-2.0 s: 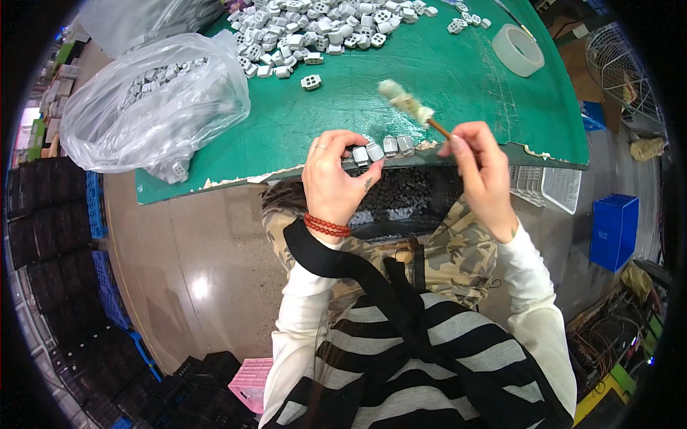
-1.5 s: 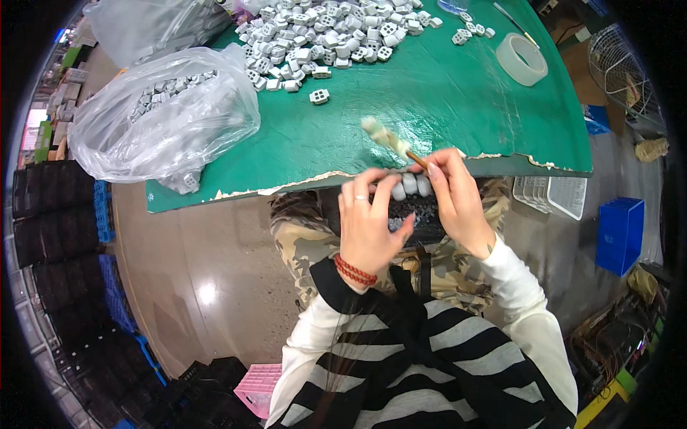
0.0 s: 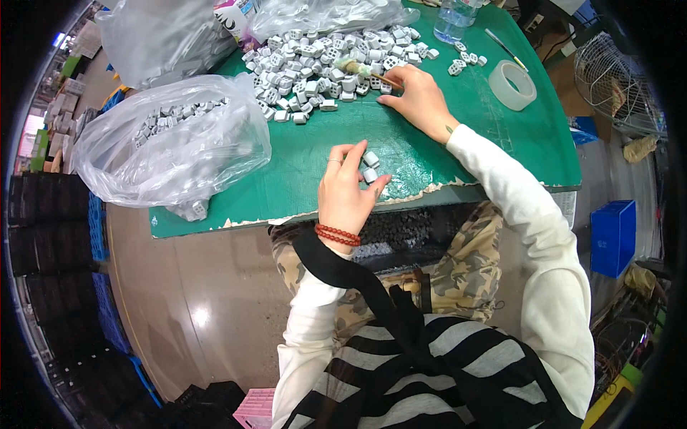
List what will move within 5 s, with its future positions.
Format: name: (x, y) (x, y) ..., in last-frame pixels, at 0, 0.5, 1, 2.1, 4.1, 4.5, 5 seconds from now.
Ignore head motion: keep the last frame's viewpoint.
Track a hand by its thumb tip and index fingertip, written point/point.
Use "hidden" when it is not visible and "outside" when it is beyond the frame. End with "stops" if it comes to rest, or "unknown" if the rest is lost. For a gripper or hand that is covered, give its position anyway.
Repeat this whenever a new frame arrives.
wooden stick with cloth-wrapped tip: (365, 71) (358, 142) (387, 85) (416, 119) hidden (431, 165) (424, 165)
small gray plastic part: (370, 159) hidden hidden hidden (385, 170) stops
left hand: (385, 178)/(368, 146) (361, 191)/(360, 173) (391, 181)/(383, 147) (401, 176)/(395, 160) (397, 179)/(382, 141) (395, 178)/(374, 147) (396, 179)/(373, 152)
right hand: (381, 94)/(386, 79) (382, 160)/(383, 156) (399, 105)/(400, 100) (430, 160)/(437, 153) (602, 201)/(596, 186) (466, 170)/(462, 162) (452, 165)/(447, 156)

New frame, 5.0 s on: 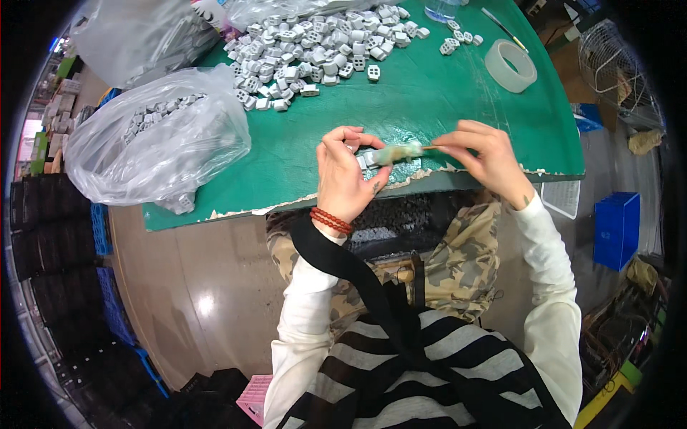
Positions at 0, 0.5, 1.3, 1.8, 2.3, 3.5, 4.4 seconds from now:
wooden stick with cloth-wrapped tip: (411, 150) (401, 150) (401, 158) (433, 103) (361, 143) (355, 103) (344, 126)
small gray plastic part: (361, 162) (361, 163) (349, 169) (344, 170) (370, 201) hidden hidden
small gray plastic part: (371, 160) (368, 162) (361, 166) (358, 167) (379, 191) hidden hidden
small gray plastic part: hidden hidden hidden (375, 160) (383, 176) hidden hidden
small gray plastic part: hidden hidden hidden hidden hidden (334, 164) (311, 179)
small gray plastic part: hidden hidden hidden hidden hidden (372, 138) (341, 162)
left hand: (383, 166)/(356, 138) (385, 171)/(355, 135) (362, 174)/(326, 143) (363, 180)/(331, 140) (386, 214)/(374, 174) (340, 164)/(331, 144) (318, 181)/(320, 154)
right hand: (442, 150)/(436, 141) (435, 148)/(429, 142) (434, 152)/(425, 146) (454, 130)/(449, 131) (396, 164)/(398, 165) (379, 152)/(381, 130) (365, 167)/(371, 145)

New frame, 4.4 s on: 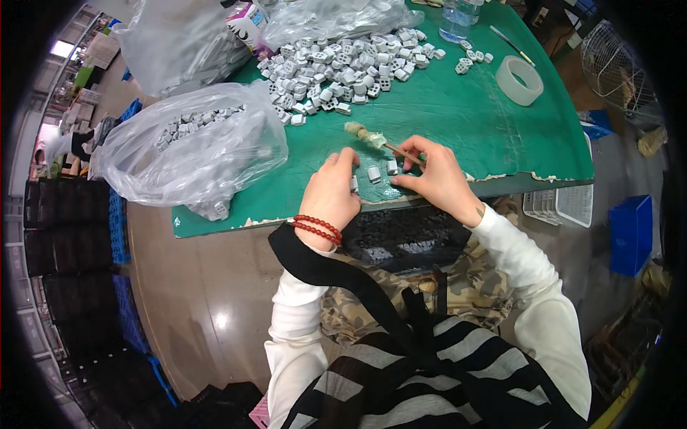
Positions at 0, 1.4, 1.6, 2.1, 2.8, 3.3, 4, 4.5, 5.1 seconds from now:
wooden stick with cloth-wrapped tip: (377, 140) (408, 128) (381, 133) (378, 139) (358, 144) (423, 128) (375, 140) (379, 132) (421, 161)
small gray plastic part: (354, 183) (373, 169) (373, 169) (373, 169) (373, 169) (373, 169) (373, 169) (369, 166) hidden
small gray plastic part: (375, 174) (375, 174) (375, 174) (375, 174) (375, 174) (375, 174) (375, 174) (380, 161) hidden
small gray plastic part: (298, 119) (340, 129) (333, 161) (338, 169) (345, 181) (363, 177) (356, 177) (360, 170) (380, 162)
left hand: (352, 192)/(355, 166) (341, 140)/(338, 133) (333, 167)/(324, 163) (340, 145)/(337, 129) (347, 189)/(338, 169) (371, 186)/(363, 156) (364, 184)/(353, 159) (377, 179)/(375, 156) (403, 175)/(378, 135)
right hand: (397, 178)/(401, 158) (425, 157)/(422, 149) (400, 160)/(401, 149) (400, 160)/(399, 150) (384, 169)/(381, 165) (443, 151)/(438, 144) (393, 177)/(398, 149) (399, 172)/(398, 141) (451, 158)/(454, 159)

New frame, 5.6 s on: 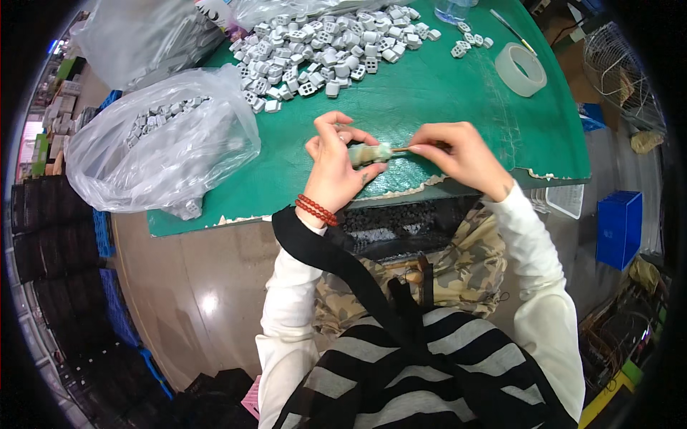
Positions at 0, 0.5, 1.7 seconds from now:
wooden stick with cloth-wrapped tip: (382, 151) (363, 155) (463, 62)
left hand: (380, 167)/(349, 121) (358, 169)/(316, 130) (372, 286)/(372, 287)
right hand: (420, 148)/(419, 143) (398, 152)/(398, 147) (468, 87)/(472, 82)

